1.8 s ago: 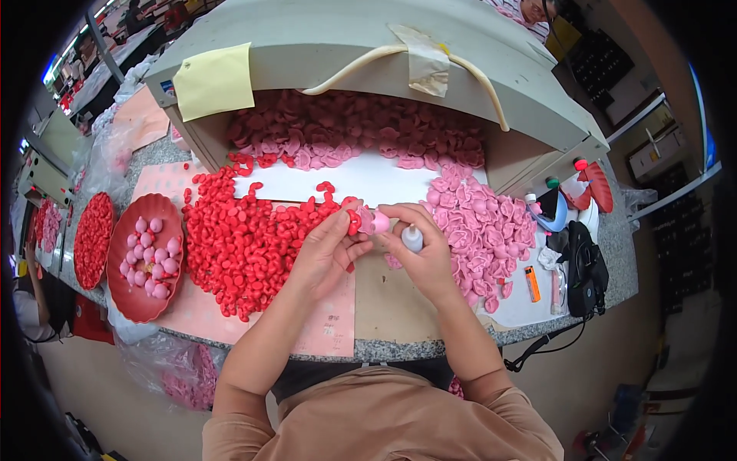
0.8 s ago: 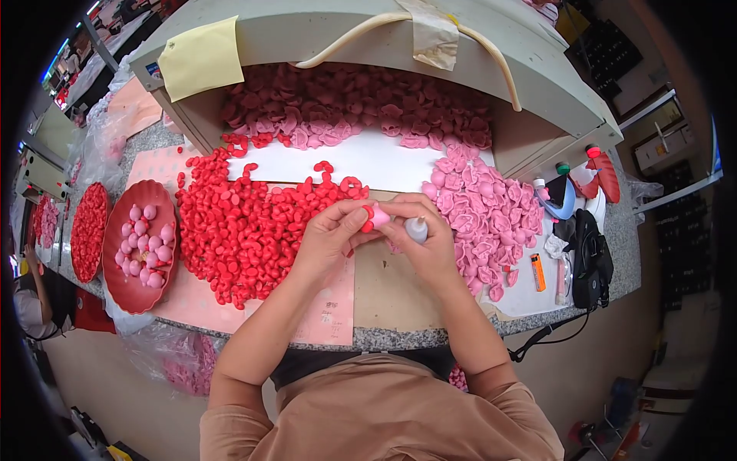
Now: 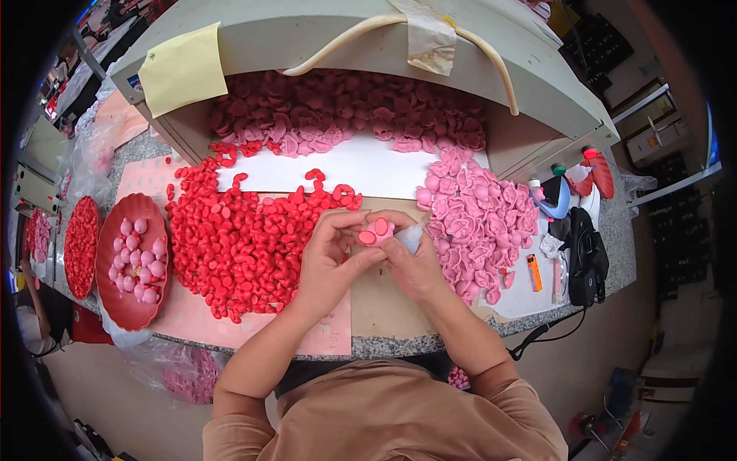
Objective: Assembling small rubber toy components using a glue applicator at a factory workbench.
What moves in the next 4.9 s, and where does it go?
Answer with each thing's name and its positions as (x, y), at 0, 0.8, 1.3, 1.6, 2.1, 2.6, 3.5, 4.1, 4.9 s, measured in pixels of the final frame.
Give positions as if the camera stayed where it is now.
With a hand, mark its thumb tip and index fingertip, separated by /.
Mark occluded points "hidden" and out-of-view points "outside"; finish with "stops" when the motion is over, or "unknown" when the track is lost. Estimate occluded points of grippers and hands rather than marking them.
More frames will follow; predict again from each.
small glue bottle with needle tip: (409, 240) (406, 244) (406, 241) (408, 240) (428, 250) (385, 231) (400, 236) (410, 230) (413, 230)
round pink toy with red feet: (377, 232) (371, 237) (366, 230) (367, 231) (392, 239) (338, 225) (374, 224) (371, 231) (371, 231)
left hand: (377, 250)/(367, 211) (373, 252)/(366, 224) (364, 244)/(361, 215) (366, 246)/(361, 217) (382, 254)/(380, 228) (334, 223)/(328, 200) (363, 241)/(366, 212) (354, 232)/(364, 219) (359, 235)/(363, 218)
right hand: (379, 241)/(374, 216) (380, 249)/(376, 224) (379, 240)/(370, 220) (386, 239)/(377, 224) (402, 245)/(398, 230) (363, 230)/(353, 217) (381, 237)/(376, 212) (383, 240)/(374, 215) (386, 235)/(374, 222)

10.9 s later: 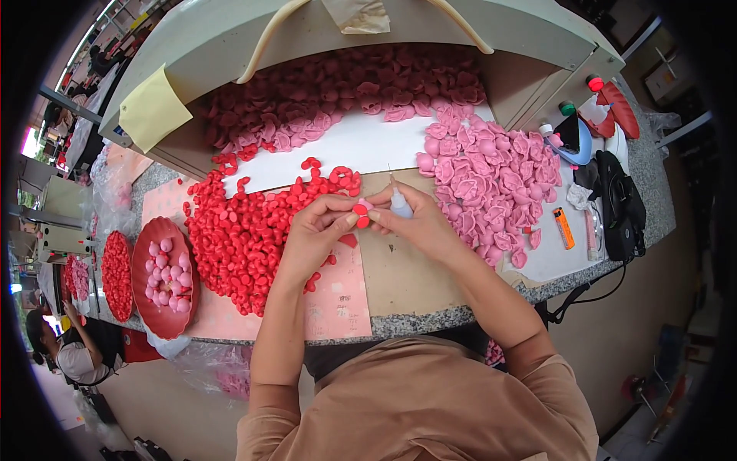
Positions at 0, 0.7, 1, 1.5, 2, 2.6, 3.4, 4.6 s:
small glue bottle with needle tip: (401, 205) (401, 205) (401, 205) (400, 204) (402, 204) (404, 202) (404, 209) (443, 188)
round pink toy with red feet: (362, 211) (362, 211) (362, 211) (361, 211) (361, 211) (361, 204) (363, 203) (318, 189)
left hand: (354, 218)/(355, 203) (354, 218)/(356, 203) (352, 217)/(355, 204) (354, 217)/(355, 204) (352, 217)/(355, 204) (351, 213)/(353, 194) (361, 220)/(355, 185) (326, 199)/(312, 168)

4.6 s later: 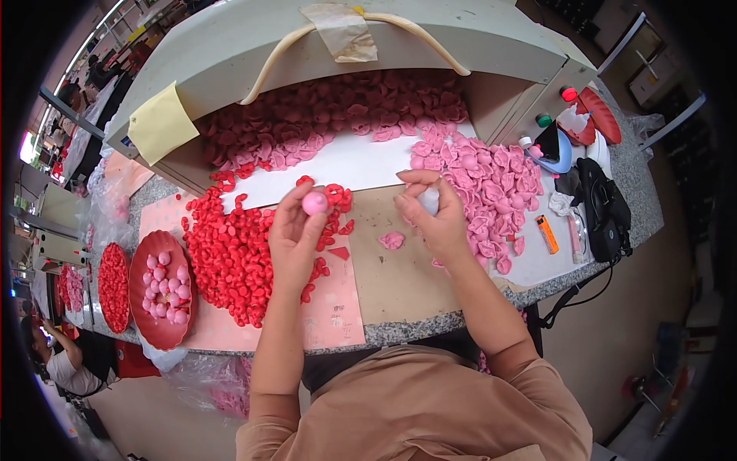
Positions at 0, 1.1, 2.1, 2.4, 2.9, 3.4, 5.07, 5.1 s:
small glue bottle with needle tip: (430, 201) hidden (400, 212) (393, 219) (393, 222) (415, 205) (393, 219) (393, 219)
round pink toy with red feet: (314, 204) (362, 222) (360, 228) (353, 227) (356, 231) (358, 224) (357, 232) (359, 236)
crumpled white tissue: (561, 204) hidden (373, 219) (364, 223) (368, 223) (393, 215) (380, 232) (383, 233)
left hand: (321, 213)/(308, 184) (372, 237)/(362, 209) (368, 239)/(356, 213) (363, 239)/(354, 213) (363, 242)/(357, 216) (358, 237)/(352, 203) (347, 229)/(355, 213) (346, 229)/(355, 214)
right hand: (399, 206)/(400, 186) (561, 202)/(563, 200) (374, 207)/(376, 205) (362, 219)/(368, 214) (361, 225)/(369, 220) (384, 208)/(387, 205) (365, 218)/(370, 221) (367, 217)/(371, 222)

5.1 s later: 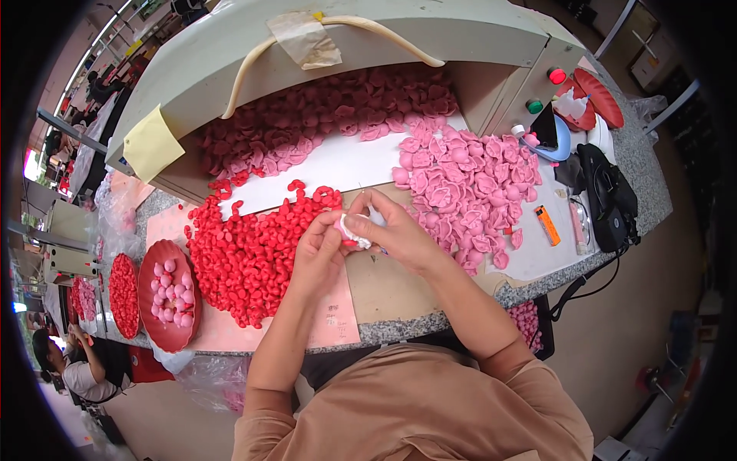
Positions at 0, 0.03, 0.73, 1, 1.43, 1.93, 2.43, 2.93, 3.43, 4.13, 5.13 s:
small glue bottle with needle tip: (377, 218) (377, 218) (376, 219) (377, 220) (377, 220) (373, 222) (377, 223) (372, 220) (397, 202) (373, 219) (375, 224)
round pink toy with red feet: (344, 233) (347, 236) (349, 237) (352, 240) (357, 242) (355, 245) (346, 234) (350, 236) (332, 219) (337, 219) (331, 212)
crumpled white tissue: (357, 233) (360, 234) (363, 236) (366, 240) (372, 243) (368, 246) (365, 238) (368, 241) (382, 230) (349, 297) (349, 297)
left hand: (334, 230)/(342, 214) (333, 231)/(342, 215) (340, 236)/(349, 216) (338, 237)/(351, 216) (339, 238)/(356, 216) (342, 246)/(355, 223) (333, 231)/(351, 209) (338, 233)/(349, 209) (324, 228)/(325, 201) (341, 235)/(327, 204) (329, 222)/(326, 197)
right hand: (348, 219)/(355, 221) (351, 218)/(356, 222) (351, 221)/(354, 214) (351, 223)/(348, 207) (352, 220)/(348, 201) (348, 229)/(342, 200) (349, 232)/(344, 194) (349, 218)/(342, 190) (371, 202)/(371, 173) (340, 216)/(342, 205) (355, 210)/(342, 204)

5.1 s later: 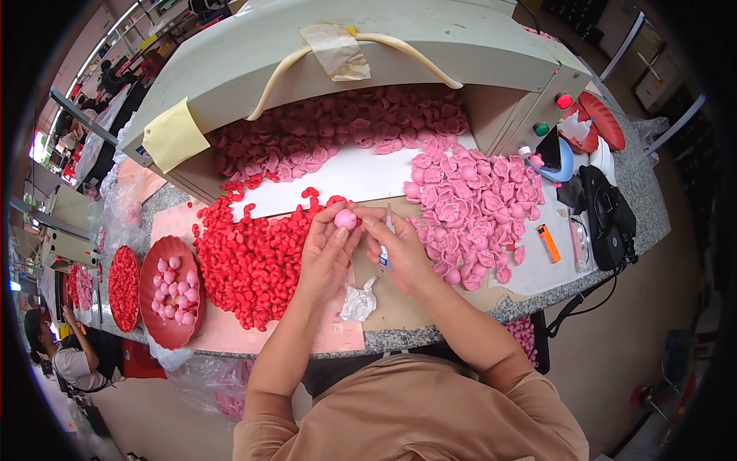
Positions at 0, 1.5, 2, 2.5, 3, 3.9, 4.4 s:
small glue bottle with needle tip: (387, 234) (363, 272) (360, 253) (393, 226) (370, 238) (401, 214) (402, 222)
pink rubber shell piece: hidden hidden hidden (271, 186) (272, 202) (340, 228) (348, 208)
small red rubber feet piece: hidden hidden hidden hidden (353, 234) (367, 211) (379, 213)
left hand: (343, 229)/(341, 206) (223, 234)/(214, 219) (384, 155)/(382, 145) (256, 186)/(270, 175) (276, 205)/(273, 186) (361, 222)/(362, 221) (347, 210)/(353, 195)
right hand: (369, 219)/(356, 213) (358, 283)/(349, 266) (349, 265)/(352, 242) (373, 230)/(379, 223) (357, 241)/(359, 227) (372, 221)/(369, 211) (379, 216)/(375, 204)

